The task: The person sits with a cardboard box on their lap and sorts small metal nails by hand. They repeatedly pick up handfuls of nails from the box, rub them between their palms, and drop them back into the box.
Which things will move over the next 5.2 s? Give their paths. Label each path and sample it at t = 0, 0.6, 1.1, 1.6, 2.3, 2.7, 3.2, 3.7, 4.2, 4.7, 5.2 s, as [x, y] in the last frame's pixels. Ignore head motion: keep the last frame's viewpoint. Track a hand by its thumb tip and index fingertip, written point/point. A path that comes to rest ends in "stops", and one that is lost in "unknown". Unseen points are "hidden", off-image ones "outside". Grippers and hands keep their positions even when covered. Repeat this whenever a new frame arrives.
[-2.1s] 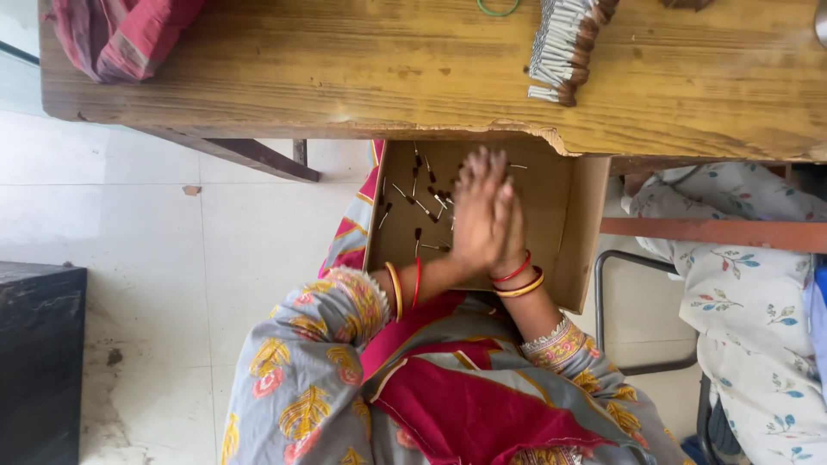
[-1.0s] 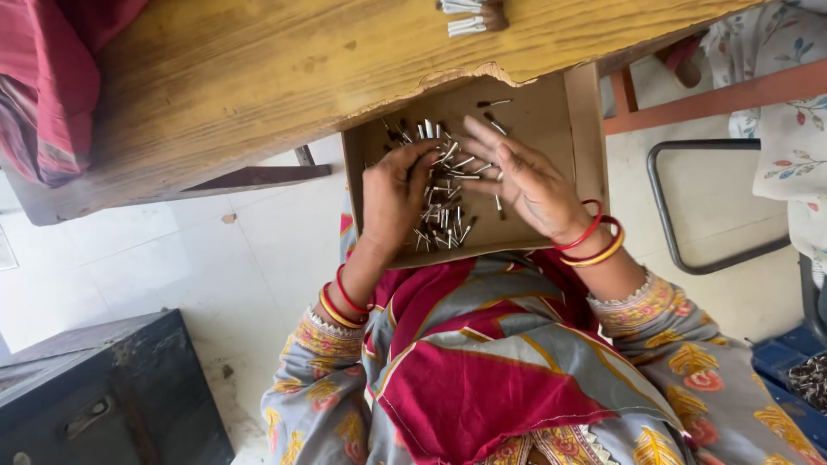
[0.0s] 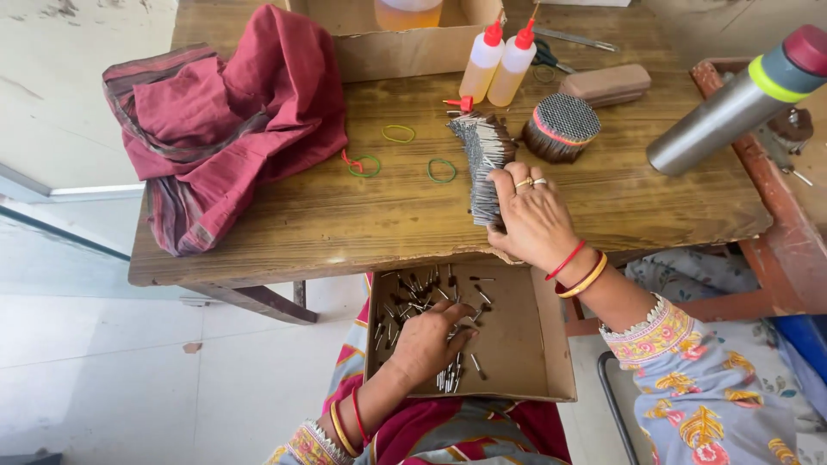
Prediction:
handful of small brown-tipped metal nails: [490, 204] [479, 212] [465, 195] [474, 273] [486, 324] [475, 319] [484, 318] [491, 317] [491, 323] [477, 312] [471, 311]
left hand: [475, 332]/[471, 314] [458, 269]/[457, 251] [481, 203]/[456, 175] [474, 243]/[481, 226] [480, 305]/[476, 281] [483, 301]/[476, 277] [488, 300]/[478, 277] [484, 294]/[478, 270] [483, 300]/[476, 275] [471, 285]/[467, 269] [473, 285]/[465, 268]
right hand: [493, 227]/[495, 178] [481, 236]/[486, 201] [462, 216]/[480, 196] [467, 312]/[441, 223] [493, 303]/[476, 286] [491, 299]/[466, 286] [494, 287]/[474, 273] [494, 287]/[476, 271] [491, 293]/[472, 277] stops

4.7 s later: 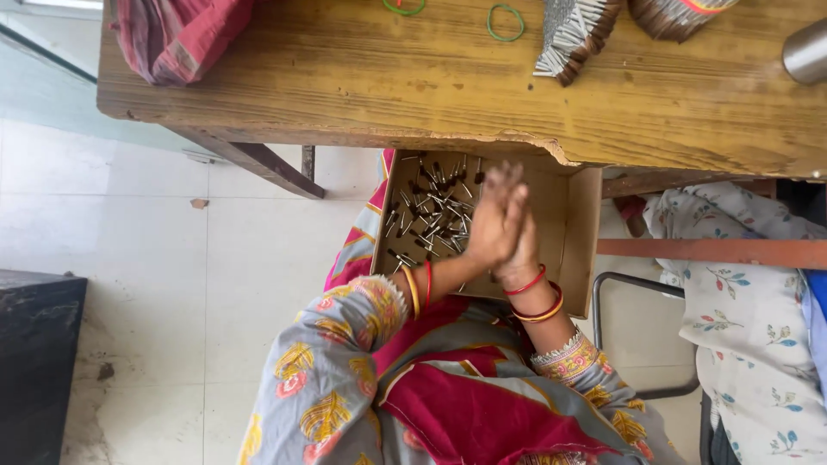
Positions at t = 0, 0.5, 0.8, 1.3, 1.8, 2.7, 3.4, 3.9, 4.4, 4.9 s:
handful of small brown-tipped metal nails: [509, 217] [503, 215] [499, 220] [507, 213] [503, 219] [492, 223] [496, 217] [493, 213] [490, 213] [488, 220]
left hand: [515, 186]/[513, 166] [516, 186]/[511, 164] [517, 190]/[509, 161] [521, 194]/[516, 170] [512, 195]/[509, 171] [504, 186]/[498, 162] [508, 184]/[504, 164] [505, 186]/[499, 166] [504, 183]/[495, 160] [498, 182]/[486, 159]
right hand: [528, 196]/[508, 177] [527, 198]/[508, 177] [523, 196]/[493, 180] [529, 195]/[508, 171] [523, 191]/[501, 169] [514, 200]/[495, 176] [517, 201]/[495, 178] [516, 203]/[495, 180] [515, 201]/[493, 178] [508, 197]/[488, 176]

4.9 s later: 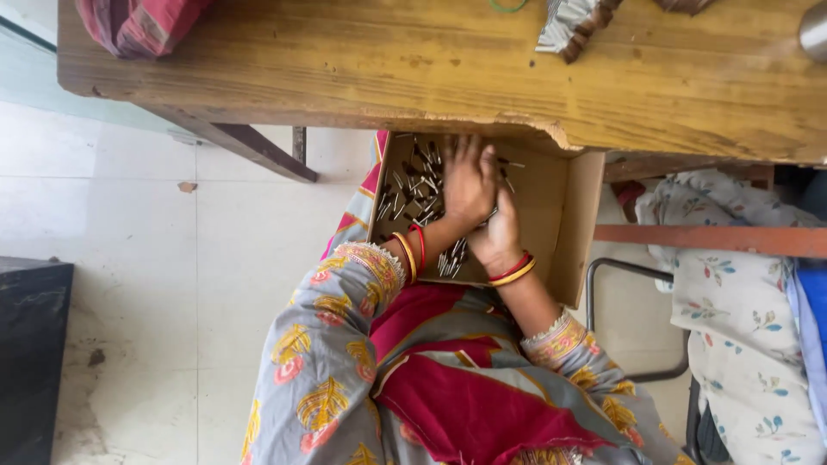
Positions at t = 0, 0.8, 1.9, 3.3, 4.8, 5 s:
left hand: [499, 168]/[487, 143] [507, 175]/[496, 146] [468, 148]/[466, 169] [401, 168]/[432, 165] [590, 395]/[639, 335] [534, 310]/[544, 273]
right hand: [509, 184]/[489, 160] [512, 179]/[491, 151] [534, 183]/[493, 170] [492, 309]/[493, 298] [679, 245]/[600, 176] [696, 221]/[725, 150]

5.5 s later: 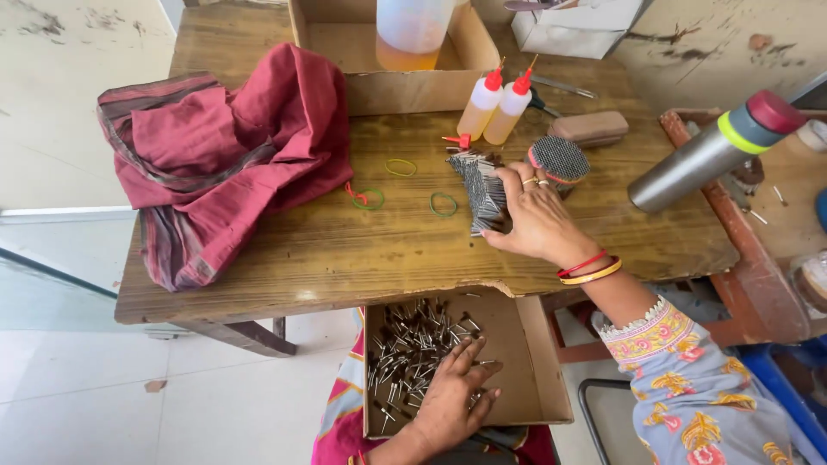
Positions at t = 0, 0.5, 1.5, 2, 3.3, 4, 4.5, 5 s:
handful of small brown-tipped metal nails: [490, 211] [484, 217] [469, 330] [478, 373] [463, 354] [463, 358] [467, 354] [478, 357]
left hand: [494, 394]/[498, 366] [492, 370]/[497, 345] [458, 297]/[458, 277] [483, 362]/[480, 340] [459, 319]/[452, 301] [457, 318]/[447, 301] [465, 323]/[456, 299] [477, 329]/[467, 303]
right hand: [488, 233]/[496, 169] [487, 227]/[491, 193] [470, 328]/[469, 278] [473, 411]/[460, 335] [482, 333]/[459, 316] [478, 332]/[453, 320] [479, 330]/[459, 314] [488, 325]/[466, 308]

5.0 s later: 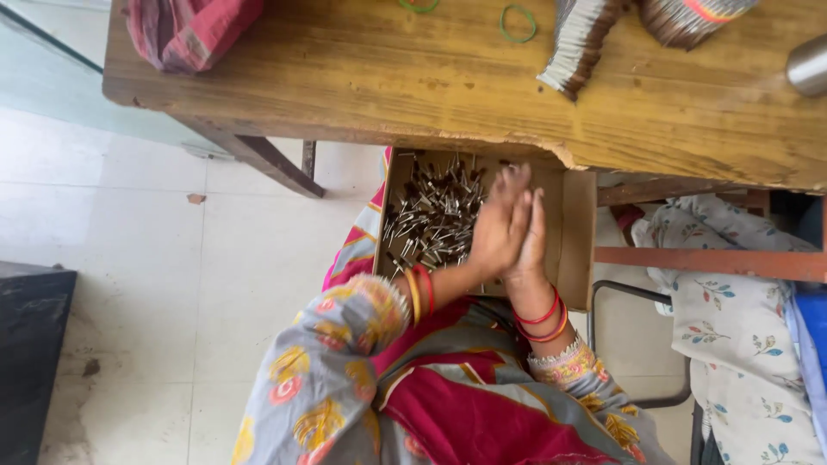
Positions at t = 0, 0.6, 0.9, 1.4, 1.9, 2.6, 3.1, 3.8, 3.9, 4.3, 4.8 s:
handful of small brown-tipped metal nails: [519, 225] [504, 219] [493, 222] [497, 218] [495, 222] [492, 214] [496, 215] [496, 213] [508, 223] [494, 213] [498, 216]
left hand: [527, 195]/[523, 164] [516, 187]/[513, 159] [501, 174]/[491, 159] [499, 179]/[496, 158] [501, 182]/[498, 154] [496, 166]/[491, 151] [496, 162]/[492, 151] [502, 167]/[495, 151] [507, 168]/[502, 147] [499, 169]/[495, 154] [506, 178]/[502, 159]
right hand: [540, 195]/[518, 171] [527, 202]/[506, 179] [518, 198]/[495, 176] [521, 200]/[495, 180] [517, 198]/[498, 175] [521, 190]/[493, 170] [515, 190]/[491, 171] [519, 193]/[499, 171] [527, 185]/[506, 163] [518, 194]/[500, 171] [520, 194]/[499, 173]

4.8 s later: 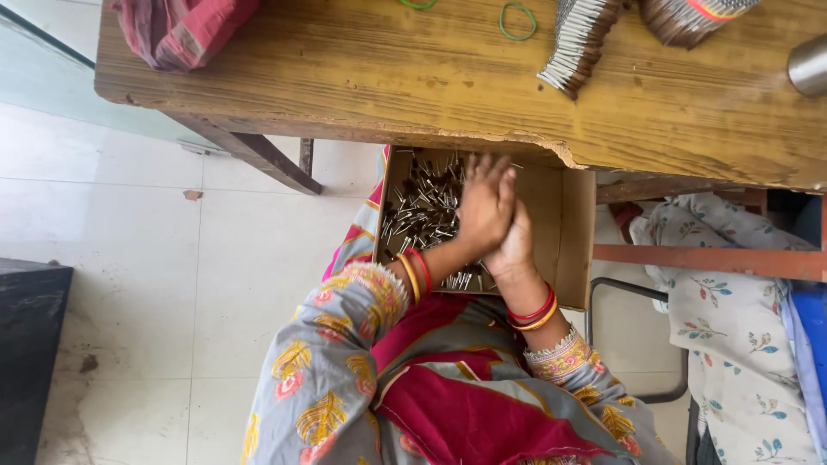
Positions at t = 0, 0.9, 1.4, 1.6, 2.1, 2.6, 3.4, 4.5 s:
handful of small brown-tipped metal nails: [500, 214] [471, 204] [460, 218] [492, 211] [497, 216] [497, 222] [489, 224] [475, 250]
left hand: [509, 176]/[505, 156] [533, 170]/[532, 154] [522, 182]/[514, 167] [499, 174]/[495, 154] [512, 186]/[505, 162] [513, 187]/[507, 165] [486, 167]/[485, 166] [439, 202]/[435, 182]
right hand: [523, 192]/[502, 170] [497, 168]/[481, 150] [492, 185]/[477, 170] [510, 188]/[488, 175] [510, 184]/[486, 170] [515, 191]/[493, 170] [524, 201]/[490, 187] [501, 346]/[495, 333]

